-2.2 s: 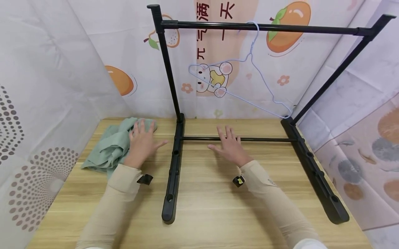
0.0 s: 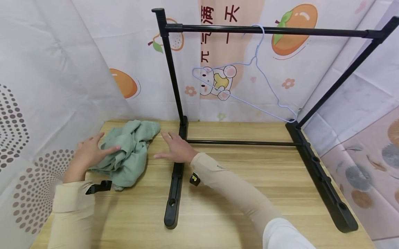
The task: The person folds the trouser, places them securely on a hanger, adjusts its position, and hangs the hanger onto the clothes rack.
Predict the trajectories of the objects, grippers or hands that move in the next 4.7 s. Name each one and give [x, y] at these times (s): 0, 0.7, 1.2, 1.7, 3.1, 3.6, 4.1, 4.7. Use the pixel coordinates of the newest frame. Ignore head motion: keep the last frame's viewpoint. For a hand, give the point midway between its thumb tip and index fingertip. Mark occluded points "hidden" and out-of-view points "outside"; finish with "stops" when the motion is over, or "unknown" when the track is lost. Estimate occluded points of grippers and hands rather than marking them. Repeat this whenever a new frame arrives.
light green trousers: [128, 152] [128, 152] [128, 153] [128, 152] [138, 142] [141, 138] [162, 142] [189, 170]
left hand: [107, 139] [108, 147] [115, 153] [115, 160] [120, 144] [119, 140] [139, 148] [175, 167]
right hand: [155, 144] [141, 153] [134, 154] [133, 160] [139, 147] [145, 139] [164, 142] [192, 166]

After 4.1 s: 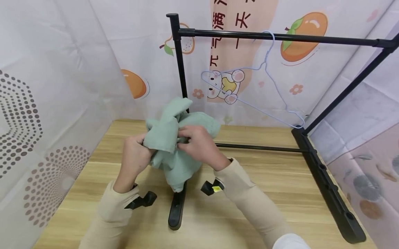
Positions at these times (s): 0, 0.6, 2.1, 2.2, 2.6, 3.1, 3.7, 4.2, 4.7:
light green trousers: [173, 142] [197, 171] stops
left hand: [149, 147] [182, 168] [175, 149] [173, 148] [171, 148] [173, 151] [176, 155] stops
right hand: [173, 142] [199, 168] [226, 156] [227, 155] [231, 156] [230, 157] [225, 160] stops

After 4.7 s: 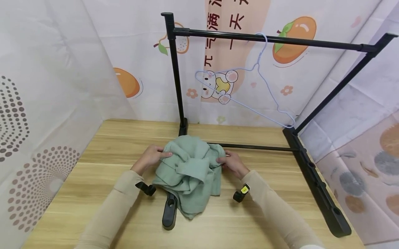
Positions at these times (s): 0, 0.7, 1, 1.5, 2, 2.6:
light green trousers: [190, 173] [198, 172] [200, 172] [200, 173] [200, 175] [203, 176]
left hand: [168, 156] [153, 156] [162, 157] [168, 156] [168, 159] [164, 157]
right hand: [217, 159] [243, 157] [242, 157] [240, 159] [240, 170] [254, 174]

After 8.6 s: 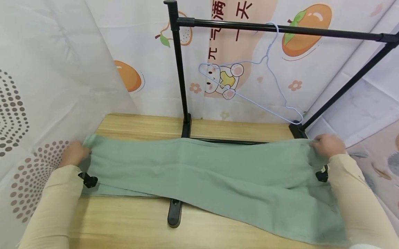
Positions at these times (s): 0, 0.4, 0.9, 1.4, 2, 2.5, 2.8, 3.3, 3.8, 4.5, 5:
light green trousers: [209, 176] [208, 174] [210, 174] [211, 173] [211, 173] [211, 174] [210, 173] [210, 173] [209, 172] [210, 172] [208, 168]
right hand: [314, 145] [319, 148] [321, 153] [296, 183] [294, 187] [284, 214] [283, 228] [290, 236] [292, 230] [306, 223] [333, 201]

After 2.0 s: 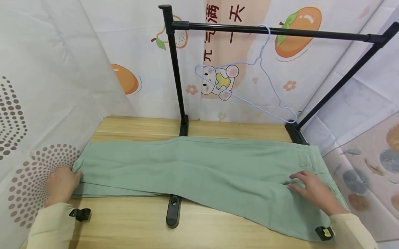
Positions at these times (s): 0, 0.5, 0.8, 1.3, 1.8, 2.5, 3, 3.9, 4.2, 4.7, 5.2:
left hand: [69, 178] [70, 180] [75, 178] [71, 180] [76, 178] [64, 174] [66, 162] [80, 138] [87, 133] [99, 136] [92, 153]
right hand: [290, 185] [281, 212] [279, 226] [287, 234] [289, 227] [303, 221] [329, 198] [321, 148] [313, 143] [306, 146] [321, 150]

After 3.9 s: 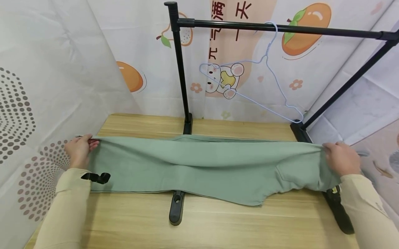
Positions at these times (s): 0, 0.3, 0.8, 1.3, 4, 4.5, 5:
light green trousers: [209, 168] [209, 166] [211, 166] [211, 167] [212, 176] [211, 174] [211, 178]
left hand: [86, 135] [92, 130] [105, 134] [97, 150] [67, 182] [64, 182] [87, 170]
right hand: [328, 149] [319, 143] [312, 147] [328, 151] [341, 181] [348, 182] [331, 169]

